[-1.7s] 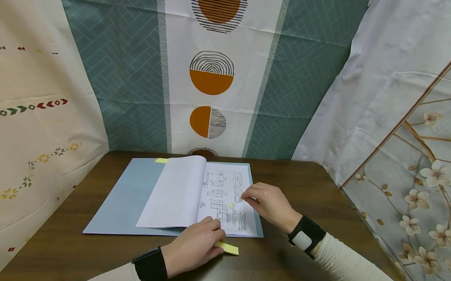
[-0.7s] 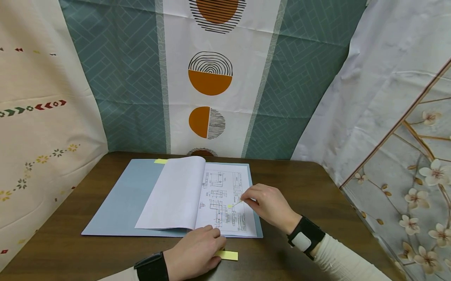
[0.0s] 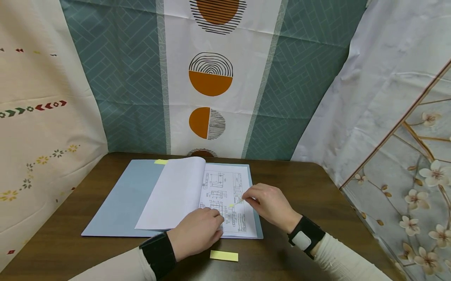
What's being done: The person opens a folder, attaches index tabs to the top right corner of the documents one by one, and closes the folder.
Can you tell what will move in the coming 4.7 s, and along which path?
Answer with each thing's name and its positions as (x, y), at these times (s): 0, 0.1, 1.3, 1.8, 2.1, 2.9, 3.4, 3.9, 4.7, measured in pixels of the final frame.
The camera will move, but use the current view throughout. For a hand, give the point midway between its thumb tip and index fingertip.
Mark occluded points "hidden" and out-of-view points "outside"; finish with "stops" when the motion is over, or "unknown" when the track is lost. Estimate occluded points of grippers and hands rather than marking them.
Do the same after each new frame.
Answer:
yellow index tab: (235, 204) (235, 203) (242, 185) (244, 176) (245, 171) stops
left hand: (219, 230) (218, 227) (209, 213) stops
right hand: (242, 202) (242, 201) (243, 185) (246, 175) (249, 170) (249, 167) (249, 167) (248, 170) (249, 173)

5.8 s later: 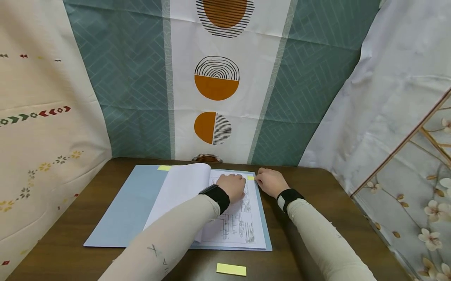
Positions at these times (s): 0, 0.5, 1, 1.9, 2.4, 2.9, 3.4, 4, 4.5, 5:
left hand: (241, 189) (250, 185) stops
right hand: (254, 181) (255, 182) (254, 182) (255, 182) (255, 182) (255, 182) (255, 182) (255, 182) (257, 189) (260, 207)

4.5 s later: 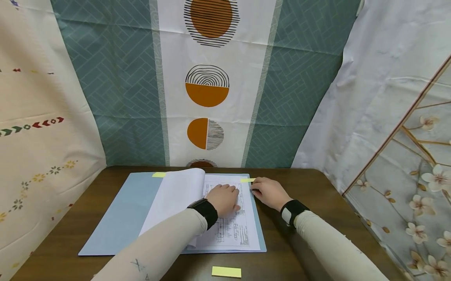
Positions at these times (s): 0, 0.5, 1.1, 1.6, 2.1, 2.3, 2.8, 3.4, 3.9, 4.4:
left hand: (236, 200) (236, 222) (233, 242) (230, 243) (231, 245) (231, 247) (231, 249) (233, 247) (234, 246) (229, 241)
right hand: (250, 191) (254, 209) (255, 226) (259, 242) (258, 247) stops

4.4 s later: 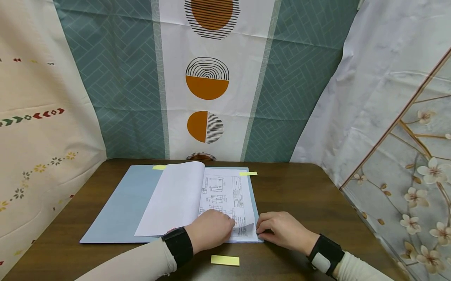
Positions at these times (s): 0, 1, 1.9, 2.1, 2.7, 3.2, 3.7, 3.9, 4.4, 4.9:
yellow index tab: (248, 173) (248, 173) (201, 148) (186, 149) (162, 152) (161, 166) stops
white technical drawing page: (227, 201) (227, 198) (204, 187) (196, 189) (183, 194) (174, 198) stops
left hand: (228, 231) (225, 217) (184, 206) (178, 209) (176, 220) (180, 224) (185, 221) (184, 221) (182, 215) (196, 214)

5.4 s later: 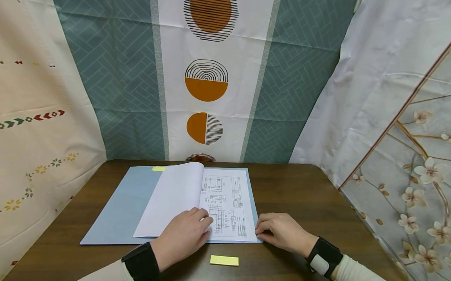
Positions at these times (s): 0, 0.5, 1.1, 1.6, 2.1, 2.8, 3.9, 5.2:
yellow sticky tab pad: (224, 260) (224, 260) (224, 260) (224, 260) (226, 260) (228, 259) (228, 250) (226, 217)
left hand: (207, 230) (215, 248) (219, 266) (217, 266) (217, 265) (215, 259) (219, 250) (218, 220)

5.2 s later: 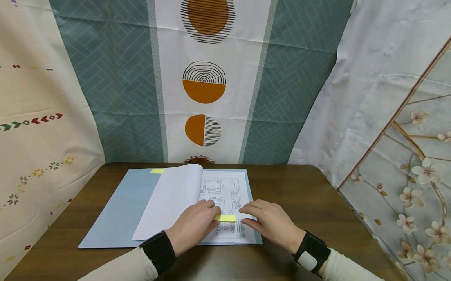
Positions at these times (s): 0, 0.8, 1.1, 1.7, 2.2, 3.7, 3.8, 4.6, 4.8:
yellow sticky tab pad: (225, 219) (226, 217) (226, 217) (226, 218) (226, 217) (228, 225) (228, 225) (221, 227) (220, 230)
left hand: (217, 222) (219, 221) (219, 221) (218, 221) (218, 220) (219, 228) (219, 229) (214, 229) (213, 233)
right hand: (239, 220) (232, 222) (231, 221) (231, 219) (231, 217) (229, 219) (230, 219) (236, 213) (237, 212)

